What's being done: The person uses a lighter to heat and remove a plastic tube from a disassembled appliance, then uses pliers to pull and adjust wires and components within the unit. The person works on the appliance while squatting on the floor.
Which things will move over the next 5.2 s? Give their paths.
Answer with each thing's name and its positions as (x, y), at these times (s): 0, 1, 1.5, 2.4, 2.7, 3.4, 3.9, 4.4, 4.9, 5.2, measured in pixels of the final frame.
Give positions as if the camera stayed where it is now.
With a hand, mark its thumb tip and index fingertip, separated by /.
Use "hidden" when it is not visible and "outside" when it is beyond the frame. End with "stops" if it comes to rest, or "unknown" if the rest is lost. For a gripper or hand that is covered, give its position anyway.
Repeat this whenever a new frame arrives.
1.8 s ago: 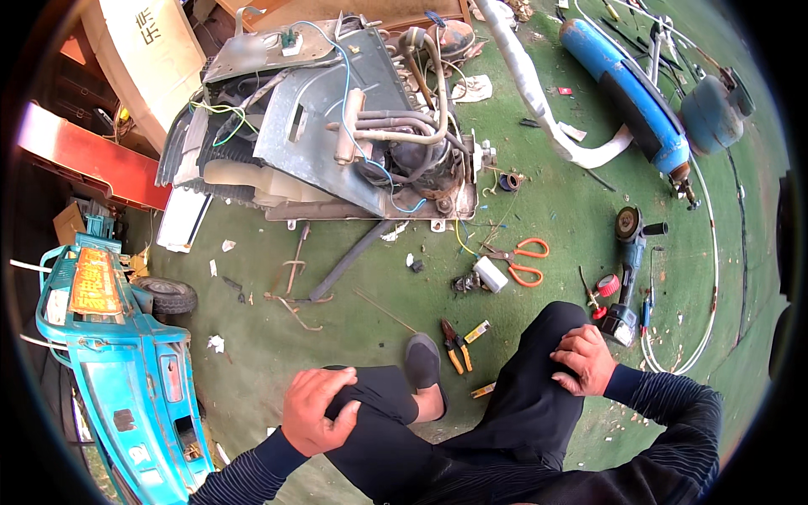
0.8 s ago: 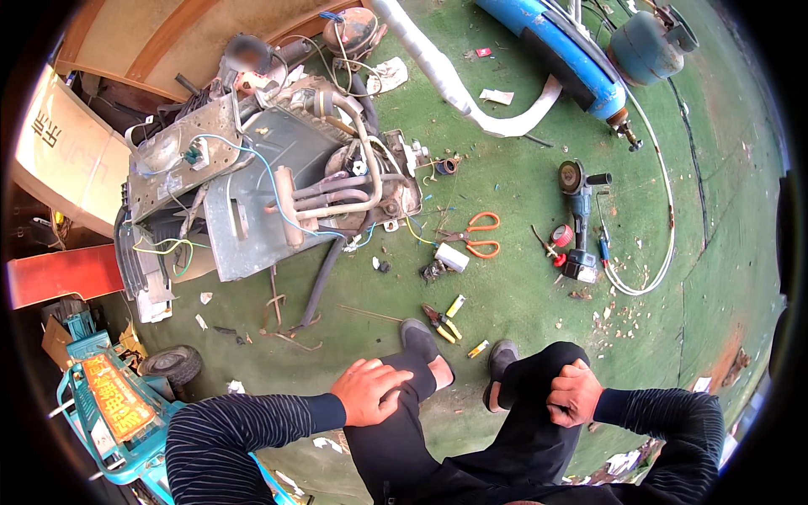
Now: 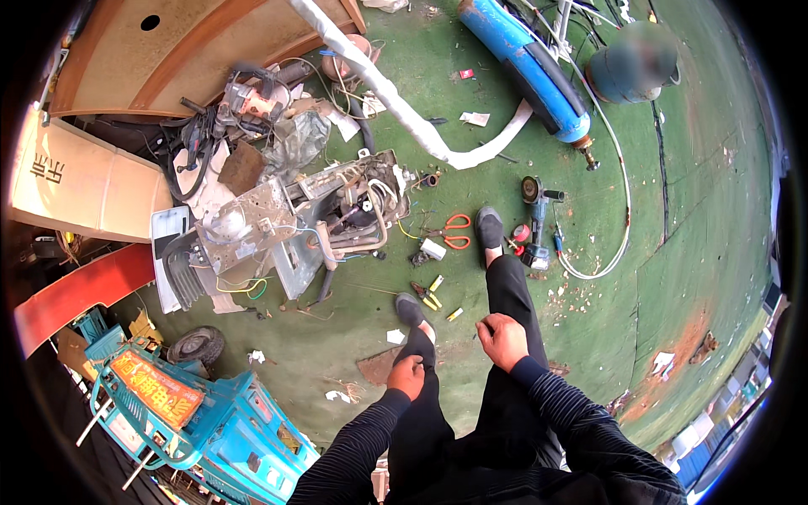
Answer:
white tape-wrapped pipe: (385, 95) (328, 107) (343, 96) outside (386, 10) (387, 33) stops
left hand: (420, 366)/(418, 360) (359, 73)/(332, 81) (380, 68)/(366, 71) (439, 57)/(419, 65) (485, 110)/(482, 119) (443, 172)/(443, 172) (413, 186)/(419, 186) (399, 168)/(400, 167) (423, 131)/(422, 129) (441, 136)/(442, 137)
right hand: (481, 325)/(487, 329) (569, 190)/(575, 204) (509, 5)/(512, 7) outside outside (405, 122)/(408, 122) (352, 113)/(357, 114) (331, 94)/(336, 100) (330, 79)/(333, 88) (333, 82)/(338, 91)

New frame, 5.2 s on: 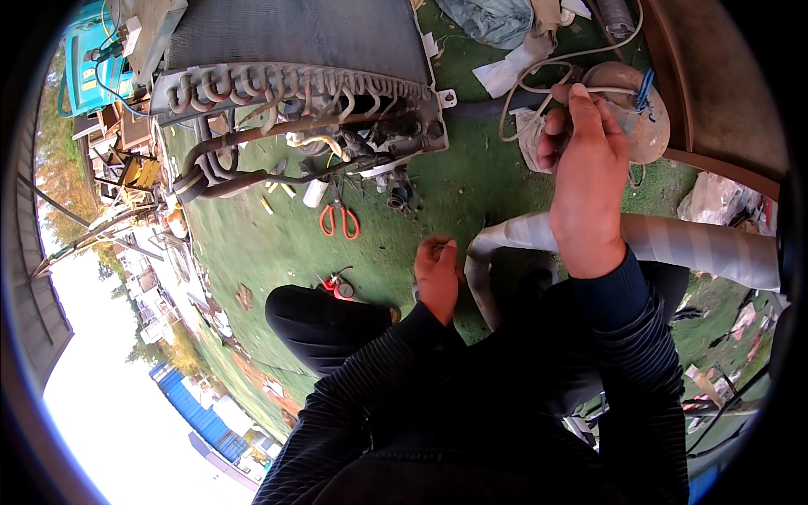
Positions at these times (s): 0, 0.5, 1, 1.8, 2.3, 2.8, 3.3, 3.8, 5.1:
black plastic tube piece: hidden hidden (396, 131) (396, 131) (396, 131) (396, 131) (403, 130) (397, 130) (369, 179)
left hand: (450, 243)/(452, 242) (412, 220)/(414, 232) (407, 149)/(395, 142) (405, 146)/(409, 144) (394, 148)/(379, 141) (416, 152)/(394, 139) (394, 137)/(409, 132) (392, 133)/(406, 129) (377, 184)/(357, 153)
right hand: (575, 88)/(549, 92) (577, 87)/(549, 100) (574, 88)/(545, 96) (572, 87)/(544, 100) (574, 83)/(545, 101) (444, 116)/(449, 120) (403, 129)/(408, 113) (407, 119)/(409, 115) (379, 185)/(380, 177)

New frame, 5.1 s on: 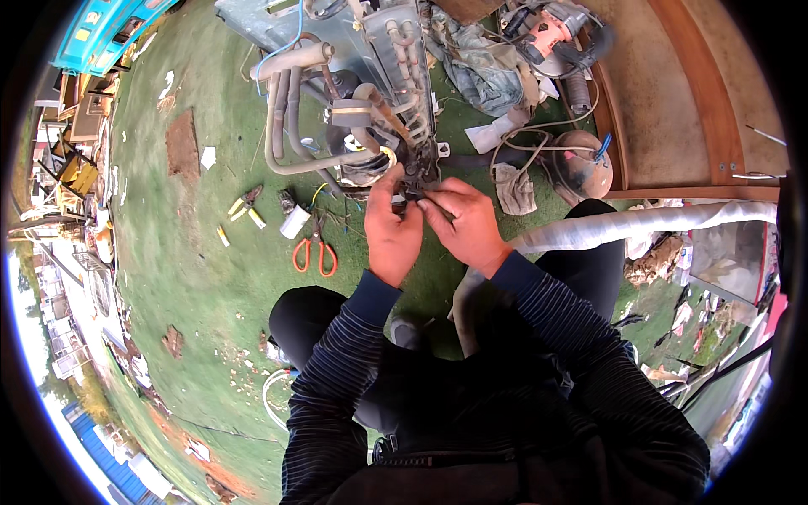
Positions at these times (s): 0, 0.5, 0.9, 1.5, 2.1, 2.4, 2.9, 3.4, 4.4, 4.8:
black plastic tube piece: (419, 193) (419, 194) (418, 197) (418, 194) (419, 178) (417, 173) (411, 179) (411, 179) (407, 172) (405, 169)
left hand: (414, 202)/(402, 171) (420, 206)/(417, 172) (415, 205)/(414, 178) (429, 207)/(425, 182) (430, 181)/(422, 175) (426, 176)/(417, 178) (372, 203)/(374, 196) (407, 202)/(379, 187) (397, 189)/(376, 183) (403, 187)/(379, 172)
right hand: (426, 200)/(428, 193) (425, 208)/(429, 192) (422, 206)/(425, 190) (429, 204)/(429, 192) (435, 174)/(426, 175) (433, 159)/(420, 177) (433, 178)/(421, 184) (425, 192)/(421, 156) (410, 180)/(409, 151) (408, 181)/(425, 160)

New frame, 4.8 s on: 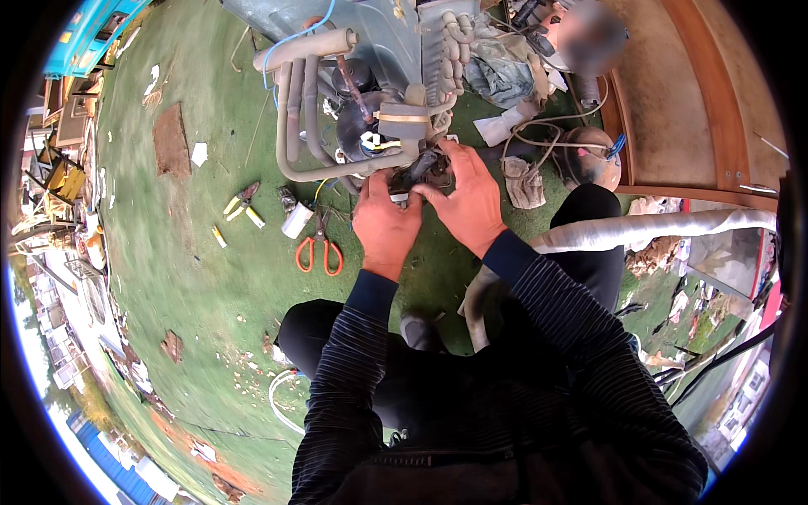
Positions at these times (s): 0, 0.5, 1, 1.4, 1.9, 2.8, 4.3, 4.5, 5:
black plastic tube piece: (419, 169) (406, 178) (402, 181) (406, 176) (409, 171) (404, 167) (400, 173) (392, 174) (394, 171)
left hand: (416, 186)/(389, 172) (412, 187)/(392, 170) (406, 197)/(394, 171) (405, 189)/(397, 167) (408, 188)/(393, 172) (395, 181)/(388, 176) (395, 198)/(379, 175) (388, 197)/(374, 175) (399, 184)/(388, 174)
right hand: (424, 182)/(441, 159) (421, 160)/(417, 190) (418, 158)/(408, 193) (423, 155)/(408, 187) (463, 176)/(467, 169) (435, 164)/(432, 155) (468, 201)/(479, 194) (475, 225)/(485, 216) (461, 227)/(470, 218)

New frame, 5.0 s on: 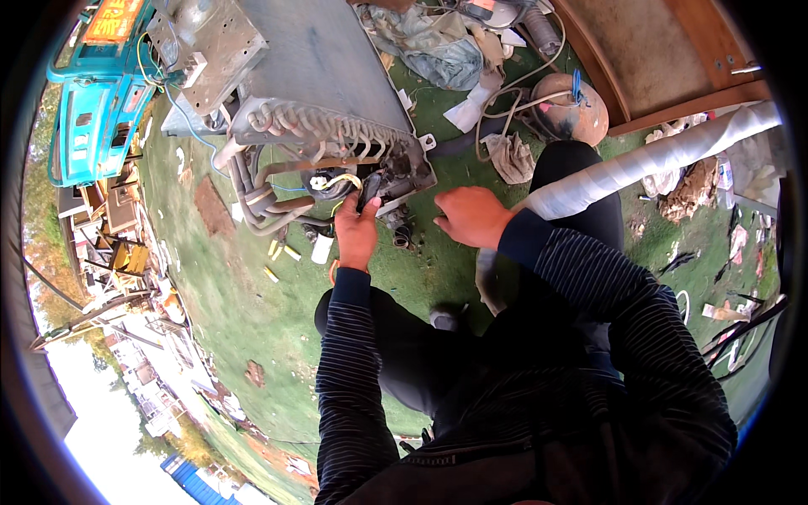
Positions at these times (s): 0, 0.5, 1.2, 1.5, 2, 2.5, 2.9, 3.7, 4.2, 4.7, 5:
left hand: (378, 199)/(370, 192) (379, 202)/(373, 192) (367, 197)/(369, 192) (361, 200)/(366, 194) (364, 201)/(370, 197) (365, 198)/(372, 193) (373, 196)/(377, 189) (371, 193)/(374, 187) (368, 193)/(368, 194) (367, 199)/(370, 194) (368, 200)/(370, 192)
right hand: (442, 222)/(451, 212) (441, 223)/(450, 212) (401, 178)/(405, 166) (390, 181)/(390, 172) (385, 177)/(390, 170) (388, 176)/(384, 167) (392, 173)/(388, 166) (427, 183)/(420, 166) (464, 212)/(473, 199) (457, 207)/(466, 195) (450, 203)/(461, 192)

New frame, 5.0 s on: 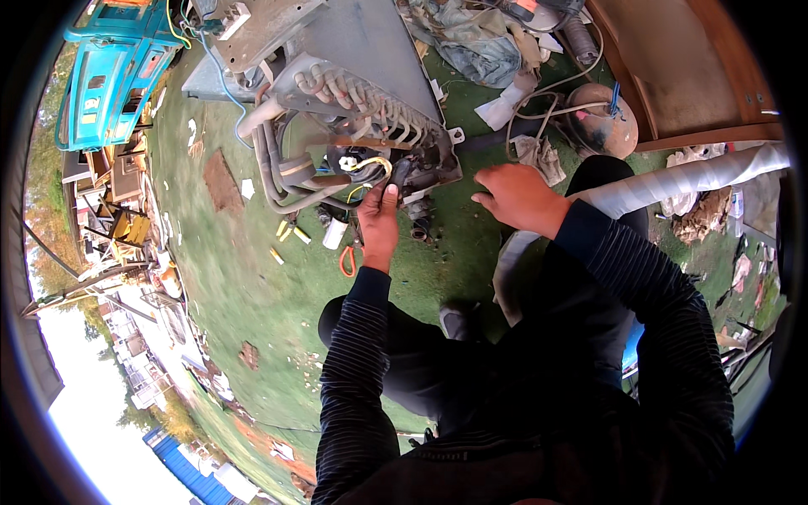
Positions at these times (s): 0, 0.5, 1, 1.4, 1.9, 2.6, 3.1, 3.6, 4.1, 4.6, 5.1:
yellow-handled pliers: (287, 226) (287, 226) (287, 226) (286, 228) (328, 287) (434, 203) (429, 203) (426, 204) (416, 203) (424, 200) (412, 193)
left hand: (392, 188)/(394, 180) (375, 250)/(368, 248) (298, 236)/(295, 233) (294, 232)/(291, 234) (342, 314)/(352, 308) (400, 193)/(381, 181) (402, 186)/(395, 181) (406, 183)/(407, 176) (403, 183)/(407, 183) (399, 183)/(406, 186) (399, 186)/(403, 192)
right hand: (479, 199)/(490, 189) (529, 259)/(519, 247) (599, 351)/(601, 343) (580, 339)/(581, 332) (383, 347)/(375, 264) (433, 213)/(434, 225) (427, 215)/(433, 229) (429, 214)/(423, 219) (420, 224)/(414, 219) (435, 221)/(426, 216) (414, 218)/(406, 210)

